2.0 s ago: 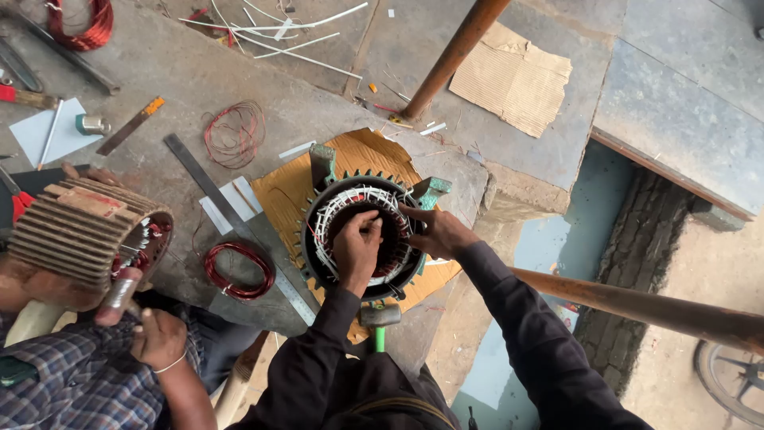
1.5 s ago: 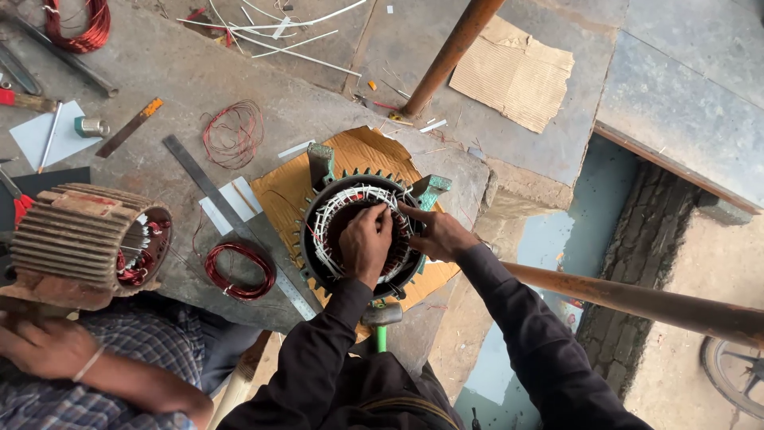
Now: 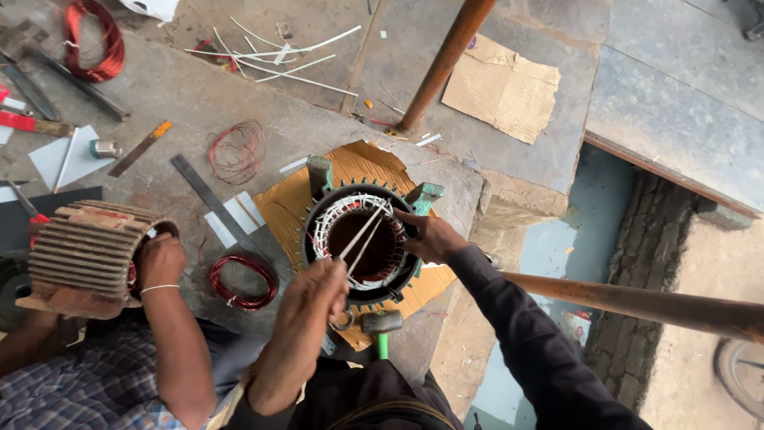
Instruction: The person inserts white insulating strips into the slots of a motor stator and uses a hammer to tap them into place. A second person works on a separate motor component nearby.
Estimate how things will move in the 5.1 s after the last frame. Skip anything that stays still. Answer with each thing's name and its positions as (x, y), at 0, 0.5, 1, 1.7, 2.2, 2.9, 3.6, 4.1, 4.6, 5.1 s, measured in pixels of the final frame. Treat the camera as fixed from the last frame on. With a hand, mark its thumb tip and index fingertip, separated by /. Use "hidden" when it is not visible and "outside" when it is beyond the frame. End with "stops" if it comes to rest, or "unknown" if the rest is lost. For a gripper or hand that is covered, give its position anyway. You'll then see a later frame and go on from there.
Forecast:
green-handled mallet: (382, 330) (382, 330) (382, 330) (382, 330) (404, 336) (423, 248) (420, 231) (410, 220) (385, 262) (369, 253)
white binding cord: (362, 239) (353, 231) (419, 166) (392, 201) (373, 208) (364, 212) (365, 217) (359, 221) (354, 218) (345, 223)
left hand: (337, 266)/(344, 295) (322, 243)/(334, 280) (402, 198)/(412, 193) (392, 196)/(410, 206) (365, 211)/(385, 218) (351, 199)/(374, 206) (351, 198)/(372, 203) (350, 198)/(372, 204) (340, 183)/(363, 186) (325, 176)/(347, 178)
right hand: (404, 246)/(393, 209) (355, 264)/(349, 249) (457, 140)/(417, 154) (393, 326)/(406, 319) (404, 351)/(413, 343) (431, 262)/(425, 258) (426, 233)/(434, 226) (416, 229)/(436, 211) (409, 270)/(420, 254) (399, 265)/(406, 242)

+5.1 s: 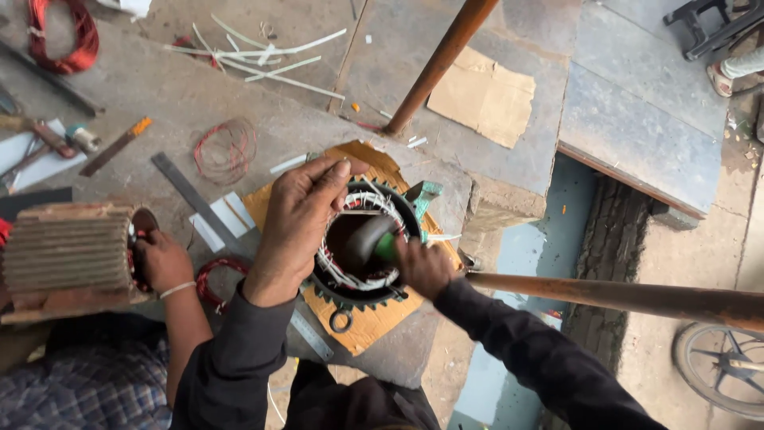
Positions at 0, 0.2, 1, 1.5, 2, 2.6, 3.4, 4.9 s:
green-handled mallet: (378, 244) (378, 244) (378, 234) (407, 214) (457, 292) (359, 265) (372, 320) (382, 322)
white binding cord: (361, 213) (359, 211) (362, 203) (367, 184) (371, 178) (375, 165) (398, 170) (434, 131)
left hand: (343, 165)/(363, 168) (346, 165)/(367, 169) (351, 162)/(372, 165) (348, 158)/(371, 162) (370, 148)/(390, 152) (361, 137)/(382, 140) (405, 145)/(424, 150) (429, 69)/(413, 96)
right hand: (394, 262)/(401, 239) (395, 256)/(401, 235) (392, 252)/(400, 230) (407, 233)/(417, 226) (459, 301)/(444, 306) (378, 278)/(384, 258) (365, 323)/(362, 336) (494, 65)/(481, 59)

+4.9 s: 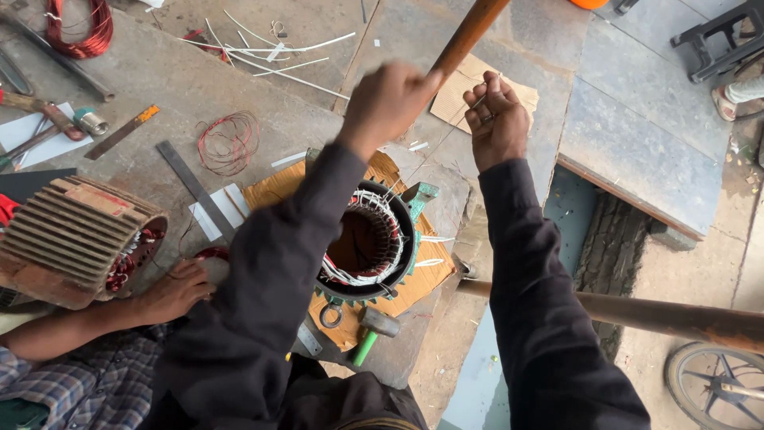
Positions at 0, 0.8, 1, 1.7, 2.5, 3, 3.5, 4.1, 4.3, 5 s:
white binding cord: (437, 142) (435, 140) (431, 140) (398, 194) (399, 188) (398, 188) (380, 208) (357, 230) (356, 263) (352, 237)
left hand: (434, 82)/(418, 108) (369, 244)/(384, 212) (368, 242)/(384, 208) (368, 251)/(384, 210) (374, 241)/(365, 211) (380, 215)/(371, 210) (361, 221)/(360, 222) (319, 274)/(334, 267) (344, 334)/(339, 363) (323, 265)/(322, 303)
right hand: (499, 81)/(487, 75) (502, 76)/(479, 72) (495, 70)/(471, 68) (397, 236)/(394, 212) (399, 228)/(389, 199) (396, 229)/(387, 199) (396, 229)/(386, 196) (395, 230)/(386, 199) (392, 229)/(382, 196) (351, 276)/(338, 261)

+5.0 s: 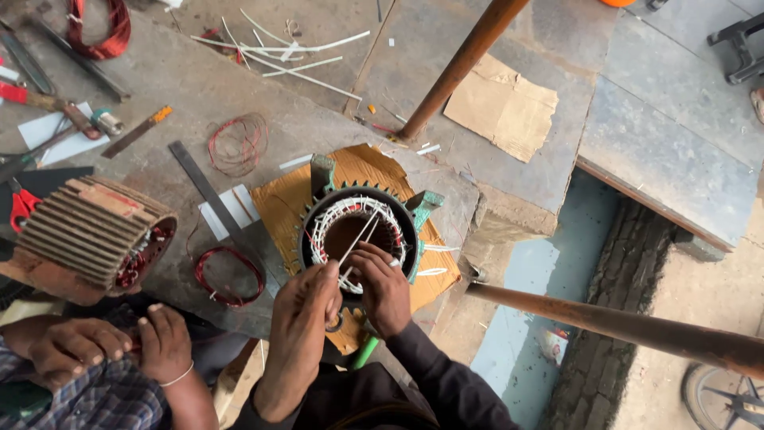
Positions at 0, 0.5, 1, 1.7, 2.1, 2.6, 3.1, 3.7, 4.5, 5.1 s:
green-handled mallet: (372, 339) (372, 339) (372, 339) (385, 327) (436, 312) (372, 240) (378, 247) (403, 221) (415, 206) (367, 286)
white binding cord: (357, 241) (368, 240) (356, 221) (360, 230) (365, 220) (359, 209) (355, 205) (353, 199) (364, 191) (364, 192)
left hand: (326, 270)/(324, 308) (346, 278)/(376, 263) (335, 254)/(354, 252) (339, 225)/(360, 222) (347, 192)/(365, 190) (338, 175)/(358, 175) (330, 171)/(353, 174) (335, 166)/(358, 168) (350, 165)/(373, 168) (355, 158)/(376, 162)
right hand: (356, 279)/(343, 264) (360, 301)/(341, 269) (397, 227)/(400, 202) (371, 335)/(377, 331) (440, 321)/(450, 295) (391, 253)/(376, 231) (404, 263)/(402, 235) (413, 241)/(423, 221) (416, 225)/(422, 219) (394, 289)/(385, 268)

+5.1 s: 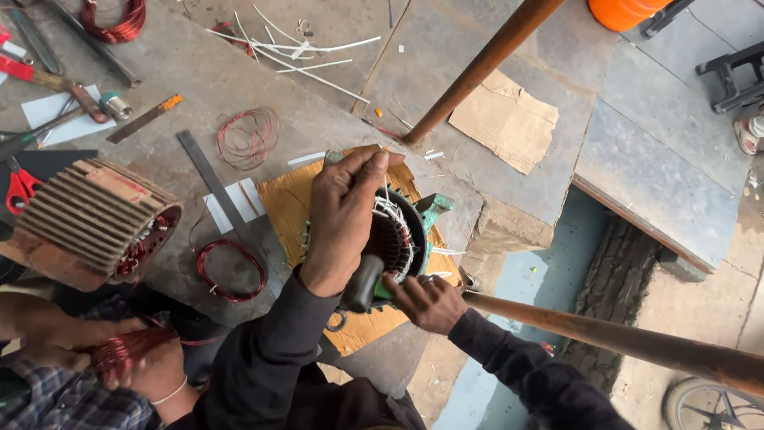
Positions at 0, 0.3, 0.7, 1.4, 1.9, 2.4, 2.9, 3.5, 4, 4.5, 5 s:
green-handled mallet: (374, 287) (386, 244) (458, 312) (370, 331) stops
white binding cord: (387, 190) (387, 188) (388, 192) (427, 178) (432, 174) (426, 152) (436, 138) (415, 168) (408, 192) (413, 186) (412, 187)
left hand: (381, 155)/(399, 161) (376, 155)/(393, 160) (388, 160)/(407, 170) (456, 149)/(441, 185) (496, 88)/(468, 130) (404, 121)/(404, 137) (376, 239)/(384, 213) (394, 205)/(389, 212) (396, 207)/(392, 217) (397, 205)/(391, 216) (390, 209)/(383, 205)
right hand: (398, 292)/(390, 270) (398, 264)/(395, 236) (458, 336)/(451, 324) (391, 306)/(405, 311) (447, 154)/(435, 145) (485, 74)/(476, 65) (490, 52)/(482, 49) (489, 63)/(481, 63) (413, 230)/(404, 205) (406, 224)/(400, 198) (407, 224)/(401, 196)

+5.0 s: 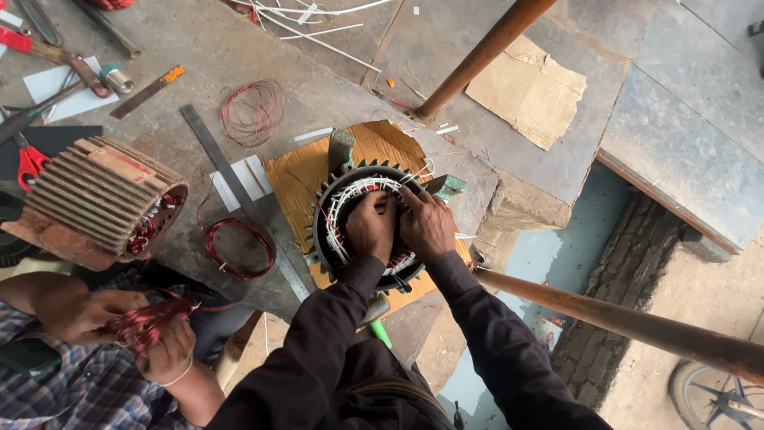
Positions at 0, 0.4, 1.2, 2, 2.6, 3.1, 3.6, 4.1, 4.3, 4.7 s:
white binding cord: (415, 174) (417, 174) (403, 185) (402, 212) (444, 213) (438, 192) (444, 189) (441, 194) (436, 190) (438, 176)
left hand: (392, 197)/(384, 194) (395, 199)/(387, 197) (397, 221)/(384, 213) (397, 233)/(408, 252) (451, 171)/(454, 185) (378, 187)/(370, 194) (366, 197)/(357, 196) (309, 201)/(300, 177) (377, 209)/(375, 187) (426, 201)/(436, 181)
right hand: (409, 214)/(403, 185) (409, 214)/(404, 185) (404, 216)/(401, 184) (401, 215)/(399, 184) (409, 222)/(402, 202) (494, 195)/(434, 198) (498, 204)/(437, 190) (490, 209)/(439, 191) (496, 197)/(431, 184) (484, 182)/(442, 165)

